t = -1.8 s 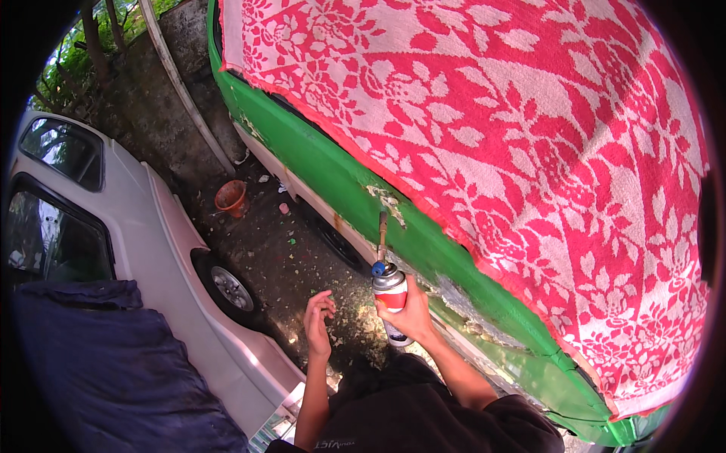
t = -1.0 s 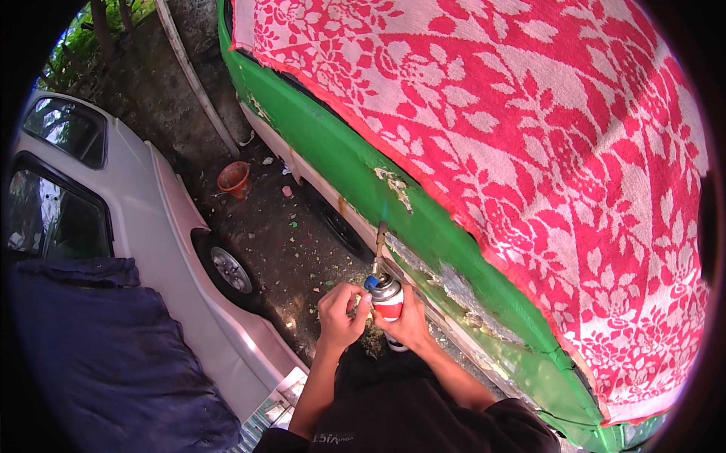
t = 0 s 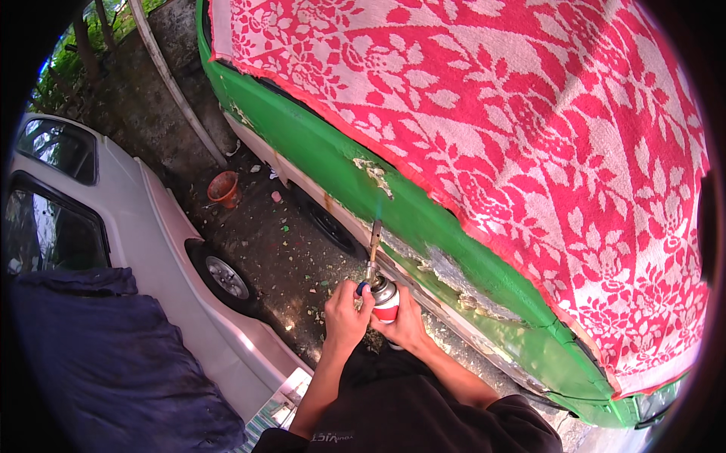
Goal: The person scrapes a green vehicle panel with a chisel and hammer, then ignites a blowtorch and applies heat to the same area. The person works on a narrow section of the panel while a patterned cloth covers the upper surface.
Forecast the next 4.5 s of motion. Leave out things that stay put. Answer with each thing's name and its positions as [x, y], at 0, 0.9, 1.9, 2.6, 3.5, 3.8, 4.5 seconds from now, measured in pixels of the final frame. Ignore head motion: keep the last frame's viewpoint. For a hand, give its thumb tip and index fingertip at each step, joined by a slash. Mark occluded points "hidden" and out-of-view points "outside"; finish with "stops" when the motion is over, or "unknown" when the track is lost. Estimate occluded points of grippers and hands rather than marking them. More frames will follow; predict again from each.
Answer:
red and white gas canister blowtorch: [385, 300] [382, 298] [383, 296] [382, 304] [349, 313] [328, 325] [355, 311]
left hand: [368, 288]/[359, 294] [360, 285]/[355, 296] [366, 287]/[359, 290] [365, 297]/[358, 296] [333, 305]/[324, 309] [310, 321]/[303, 326] [335, 303]/[327, 310]
right hand: [371, 316]/[393, 282] [367, 313]/[390, 279] [366, 312]/[392, 278] [365, 319]/[390, 284] [338, 329]/[349, 294] [323, 342]/[327, 308] [348, 331]/[354, 293]

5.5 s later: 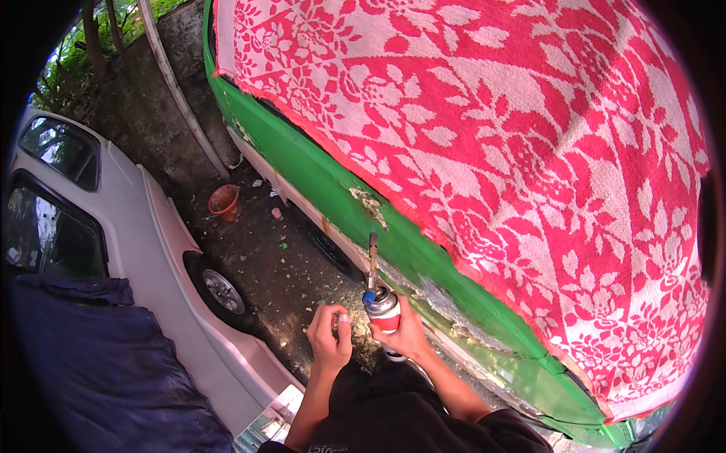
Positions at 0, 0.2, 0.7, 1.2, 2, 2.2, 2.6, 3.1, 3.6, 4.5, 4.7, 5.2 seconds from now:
red and white gas canister blowtorch: [383, 311] [384, 310] [388, 312] [386, 311] [386, 308] [384, 306] [381, 309] [352, 325] [346, 326] [369, 323] [373, 327] [379, 320]
left hand: [344, 315]/[343, 313] [338, 313]/[339, 312] [337, 312]/[337, 313] [334, 314]/[335, 316] [330, 312]/[330, 316] [346, 310]/[341, 309] [367, 302]/[355, 305] [333, 315]/[324, 324] [327, 318]/[318, 328] [339, 317]/[335, 321] [331, 315]/[329, 320] [326, 313]/[328, 319]
right hand: [370, 327]/[390, 294] [372, 326]/[391, 294] [375, 327]/[395, 295] [372, 325]/[394, 295] [370, 322]/[393, 293] [369, 318]/[392, 288] [365, 324]/[388, 292] [341, 341]/[354, 306] [337, 343]/[349, 306] [358, 338]/[375, 304] [361, 340]/[379, 307] [367, 333]/[387, 301]

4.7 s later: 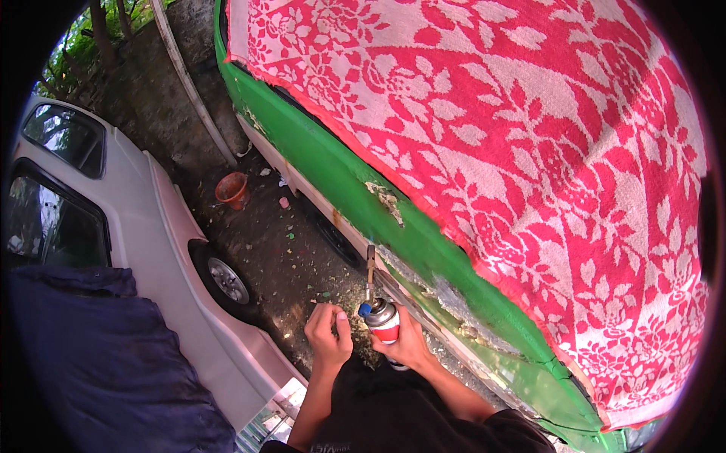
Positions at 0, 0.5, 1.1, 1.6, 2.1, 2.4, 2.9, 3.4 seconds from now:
red and white gas canister blowtorch: [383, 324] [390, 316] [395, 309] [396, 307] [384, 284] [379, 298] [384, 306] [379, 283]
left hand: [342, 311]/[340, 316] [338, 309]/[339, 315] [335, 306]/[336, 312] [318, 306]/[325, 315] [311, 311]/[318, 320] [305, 312]/[314, 319] [300, 307]/[310, 315] [296, 301]/[305, 310]
right hand: [371, 337]/[390, 303] [378, 329]/[399, 298] [381, 324]/[406, 291] [382, 321]/[406, 288] [370, 300]/[393, 268] [368, 316]/[387, 283] [372, 322]/[392, 288] [366, 300]/[387, 264]

